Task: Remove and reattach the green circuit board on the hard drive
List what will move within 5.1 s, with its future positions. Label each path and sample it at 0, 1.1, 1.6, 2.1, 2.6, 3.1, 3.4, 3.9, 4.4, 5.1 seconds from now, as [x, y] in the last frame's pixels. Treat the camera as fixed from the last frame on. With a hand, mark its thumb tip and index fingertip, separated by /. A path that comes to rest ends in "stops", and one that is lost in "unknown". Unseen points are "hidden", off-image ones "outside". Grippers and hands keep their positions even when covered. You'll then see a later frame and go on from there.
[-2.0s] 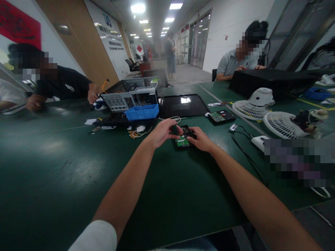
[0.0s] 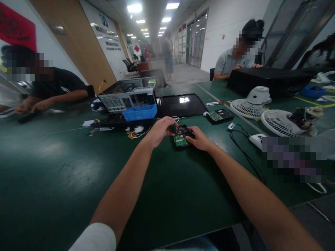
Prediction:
left hand: [175, 122]/[176, 123] [174, 122]/[176, 121] [176, 121]/[177, 122] [174, 121]/[178, 122] [174, 122]/[177, 124] [175, 120]/[177, 122] [176, 122]/[177, 123] [177, 124]/[180, 123] [176, 124]/[180, 126] [179, 123]/[183, 125]

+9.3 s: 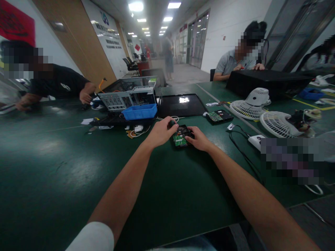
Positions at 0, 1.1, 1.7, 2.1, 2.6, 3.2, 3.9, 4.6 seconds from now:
small dark-handled screwdriver: [172, 124] hidden hidden hidden hidden hidden hidden [170, 136]
left hand: [178, 126]/[176, 125] [144, 141]/[144, 141] [147, 143]/[144, 142] [150, 136]/[149, 139] [173, 139]/[172, 140] stops
right hand: [186, 137]/[185, 127] [185, 135]/[186, 128] [185, 135]/[186, 128] [183, 138]/[185, 128] [182, 143]/[181, 130] stops

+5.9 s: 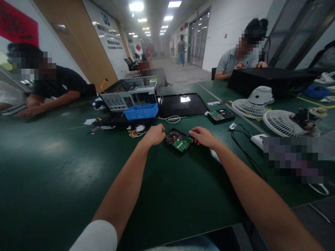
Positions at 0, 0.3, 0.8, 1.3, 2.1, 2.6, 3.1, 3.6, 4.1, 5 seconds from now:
small dark-handled screwdriver: [163, 130] [163, 122] [168, 123] [167, 123] [167, 122] [169, 123] [169, 125] stops
left hand: [163, 133]/[164, 131] [166, 124]/[170, 120] [173, 126]/[174, 121] [173, 126]/[173, 121] [173, 126]/[173, 122] [176, 125]/[177, 120] [177, 121]/[178, 121] [178, 121]/[176, 120] [177, 120]/[176, 123] [173, 120]/[176, 124]
right hand: [189, 131]/[190, 132] [187, 134]/[187, 134] [184, 139]/[186, 134] stops

